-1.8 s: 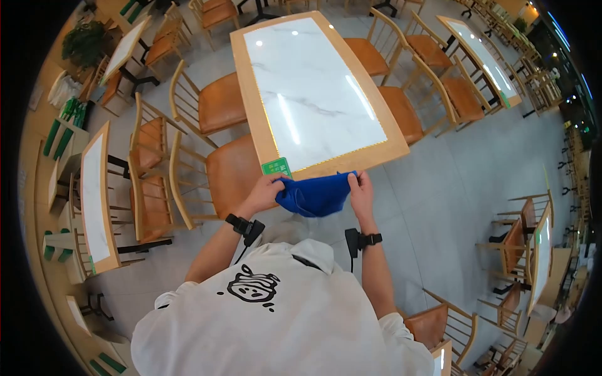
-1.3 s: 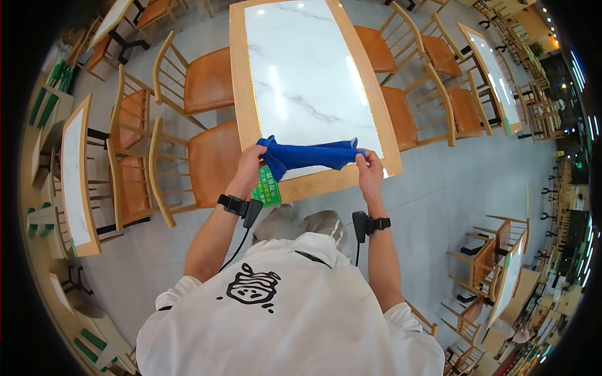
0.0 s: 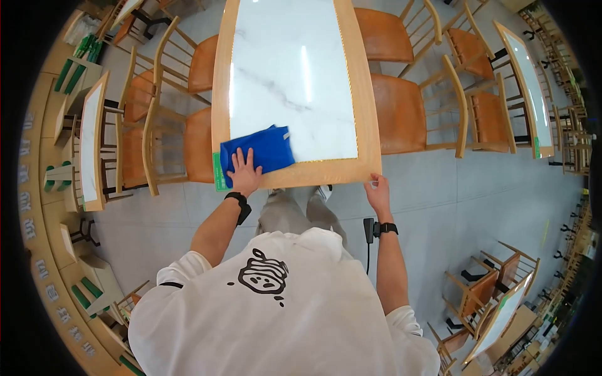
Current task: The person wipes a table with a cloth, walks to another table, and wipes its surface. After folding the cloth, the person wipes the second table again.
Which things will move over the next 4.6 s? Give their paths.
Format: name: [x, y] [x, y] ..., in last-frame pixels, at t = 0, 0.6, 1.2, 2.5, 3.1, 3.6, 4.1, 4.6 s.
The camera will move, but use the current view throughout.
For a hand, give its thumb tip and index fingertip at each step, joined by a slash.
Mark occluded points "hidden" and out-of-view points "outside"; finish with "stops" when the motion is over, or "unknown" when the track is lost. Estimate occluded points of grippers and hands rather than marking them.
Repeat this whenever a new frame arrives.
blue cleaning cloth: [259, 150] [230, 156] [284, 155] [293, 119] [234, 115] [345, 78] [342, 61] [234, 63]
left hand: [260, 169]/[250, 149] [238, 172]/[219, 164] [296, 185]/[295, 165] [291, 135]/[276, 117] [247, 124]/[230, 117] [356, 103]/[356, 85] [337, 77]/[339, 64] [240, 72]/[223, 69]
right hand: [366, 182]/[373, 175] [377, 164]/[381, 163] [381, 166]/[382, 165] [374, 156]/[380, 158] [377, 137]/[377, 142] stops

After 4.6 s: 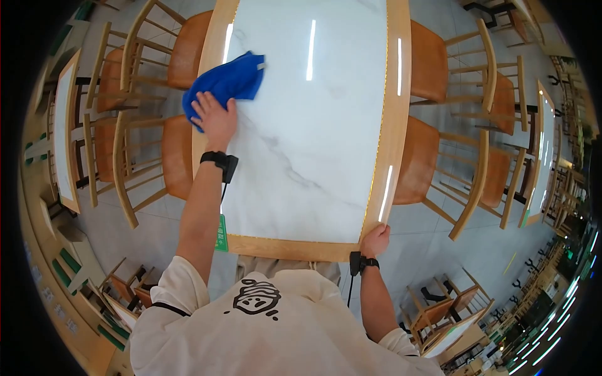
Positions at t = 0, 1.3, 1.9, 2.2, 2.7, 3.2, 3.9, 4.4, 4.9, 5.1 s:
blue cleaning cloth: [224, 85] [395, 73] [257, 15] [232, 15] outside [399, 29] outside outside [403, 12] [396, 0]
left hand: [230, 101]/[207, 91] [395, 93]/[404, 83] [247, 27]/[239, 15] [221, 26]/[209, 23] [314, 2]/outside [404, 51]/[414, 42] outside outside [408, 23]/[413, 17] [395, 5]/[400, 1]
right hand: [384, 225]/[381, 224] [405, 160]/[396, 167] [405, 161]/[396, 169] [404, 149]/[401, 153] [408, 105]/[402, 113] stops

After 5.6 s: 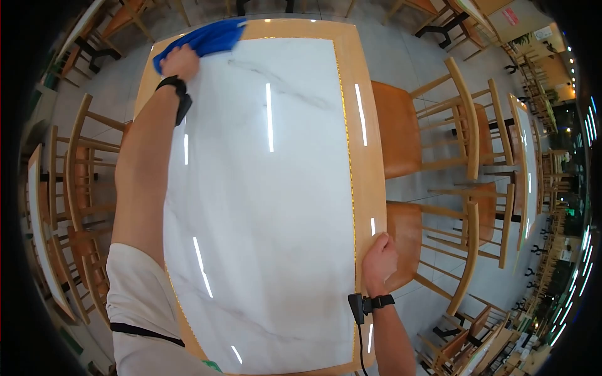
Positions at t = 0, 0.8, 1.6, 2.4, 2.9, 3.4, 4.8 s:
blue cleaning cloth: [202, 41] [337, 24] [267, 327] outside outside outside [452, 365]
left hand: [192, 53]/[186, 50] [347, 43]/[350, 31] [251, 351]/[264, 338] outside outside outside [454, 362]/[454, 360]
right hand: [386, 234]/[380, 239] [386, 235]/[380, 239] [383, 254]/[378, 250] outside/[322, 375] outside outside [449, 369]/[453, 364]

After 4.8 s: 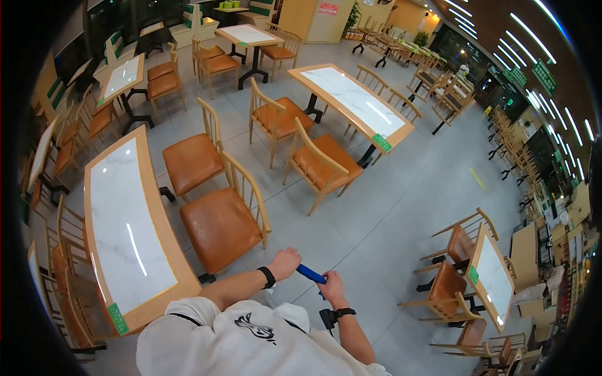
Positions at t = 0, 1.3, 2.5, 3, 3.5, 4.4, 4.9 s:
blue cleaning cloth: [311, 274] [359, 208] [386, 163] [407, 156] [404, 111] [386, 132] [386, 131]
left hand: [292, 264]/[293, 263] [340, 200]/[338, 198] [362, 156]/[363, 156] [384, 146]/[385, 146] [388, 109]/[389, 107] [380, 135]/[373, 138] [374, 129]/[372, 131]
right hand: [320, 283]/[325, 276] [379, 214]/[378, 212] [403, 166]/[403, 167] [421, 156]/[419, 157] [420, 118]/[420, 117] [398, 130]/[398, 129] [390, 121]/[391, 124]

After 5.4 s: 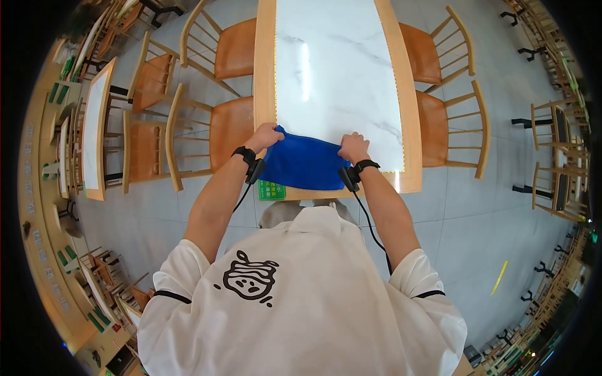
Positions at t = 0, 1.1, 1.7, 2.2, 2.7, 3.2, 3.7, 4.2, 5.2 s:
blue cleaning cloth: [304, 163] [308, 140] [307, 137] [308, 138] [307, 158] [293, 180] [318, 168] [390, 161] [280, 126]
left hand: [282, 138]/[282, 135] [271, 175]/[269, 171] [267, 135]/[266, 135] [269, 149]/[258, 138] [288, 174]/[298, 156] [285, 201]/[277, 181] [325, 185]/[318, 161] [394, 192]/[406, 174] [281, 140]/[278, 124]
right hand: [343, 152]/[346, 144] [356, 169]/[357, 165] [345, 121]/[347, 120] [349, 143]/[359, 137] [345, 180]/[350, 177] [334, 185]/[337, 173] [350, 189]/[344, 173] [402, 193]/[406, 185] [294, 154]/[287, 138]

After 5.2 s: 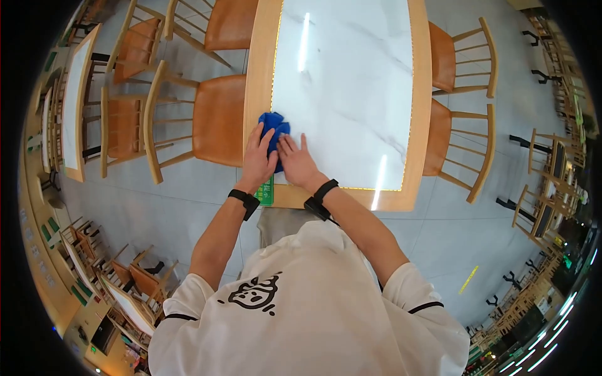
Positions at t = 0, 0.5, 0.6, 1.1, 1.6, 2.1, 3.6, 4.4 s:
blue cleaning cloth: [274, 133] [243, 134] [251, 136] [295, 102] [433, 120] [314, 75] [397, 44] [277, 23]
left hand: [273, 149]/[272, 131] [239, 132]/[229, 124] [240, 130]/[234, 124] [299, 110]/[297, 97] [432, 136]/[439, 130] [311, 80]/[315, 69] [391, 48]/[398, 45] [277, 23]/[278, 14]
right hand: [286, 163]/[281, 143] [369, 154]/[368, 139] [399, 152]/[403, 140] [430, 138]/[426, 139] [432, 138]/[426, 137] [432, 138]/[428, 136] [434, 117]/[428, 118] [432, 120]/[427, 122]

